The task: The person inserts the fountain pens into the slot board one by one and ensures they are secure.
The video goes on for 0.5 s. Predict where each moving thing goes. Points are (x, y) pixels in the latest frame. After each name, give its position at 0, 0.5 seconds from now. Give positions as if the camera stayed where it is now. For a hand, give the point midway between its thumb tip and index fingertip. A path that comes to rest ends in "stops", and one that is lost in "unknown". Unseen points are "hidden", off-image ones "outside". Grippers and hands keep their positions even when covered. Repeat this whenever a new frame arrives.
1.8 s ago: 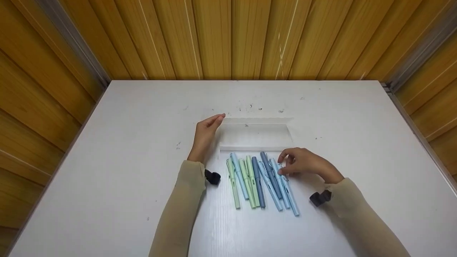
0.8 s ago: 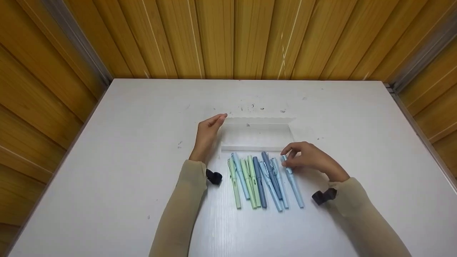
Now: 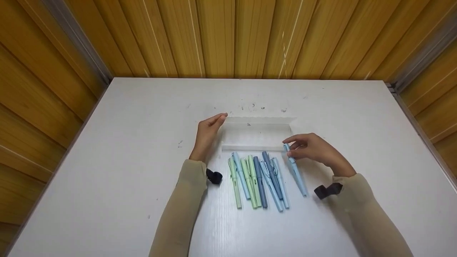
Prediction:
light blue fountain pen: (296, 170) (294, 159)
right hand: (289, 151) (290, 140)

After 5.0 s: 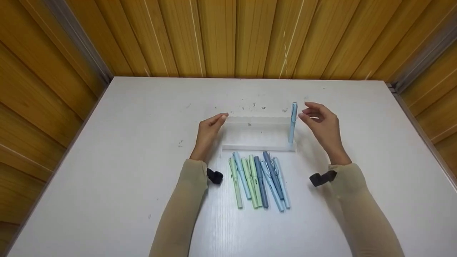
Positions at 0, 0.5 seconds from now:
right hand: (306, 111) (293, 132)

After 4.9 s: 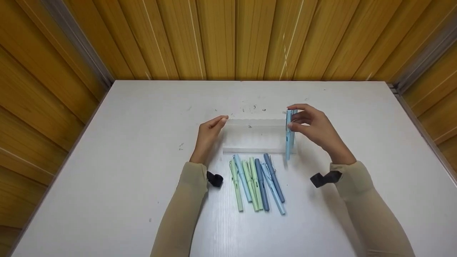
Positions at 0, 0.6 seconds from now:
light blue fountain pen: (288, 135) (289, 125)
right hand: (291, 118) (296, 109)

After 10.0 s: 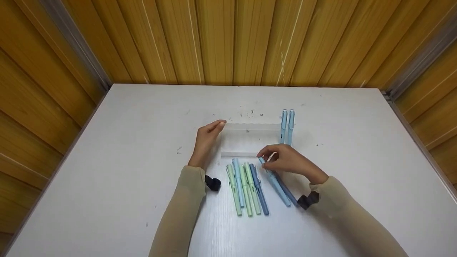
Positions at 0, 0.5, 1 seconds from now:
light blue fountain pen: (275, 182) (274, 176) (275, 158)
right hand: (264, 165) (265, 157) (271, 140)

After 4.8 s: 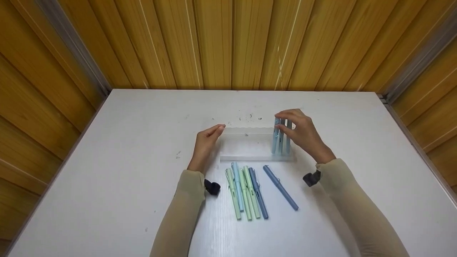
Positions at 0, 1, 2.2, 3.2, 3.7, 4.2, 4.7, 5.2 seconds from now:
right hand: (280, 125) (278, 121) (280, 121) (246, 154) (240, 163) (237, 166) (234, 170) (233, 173)

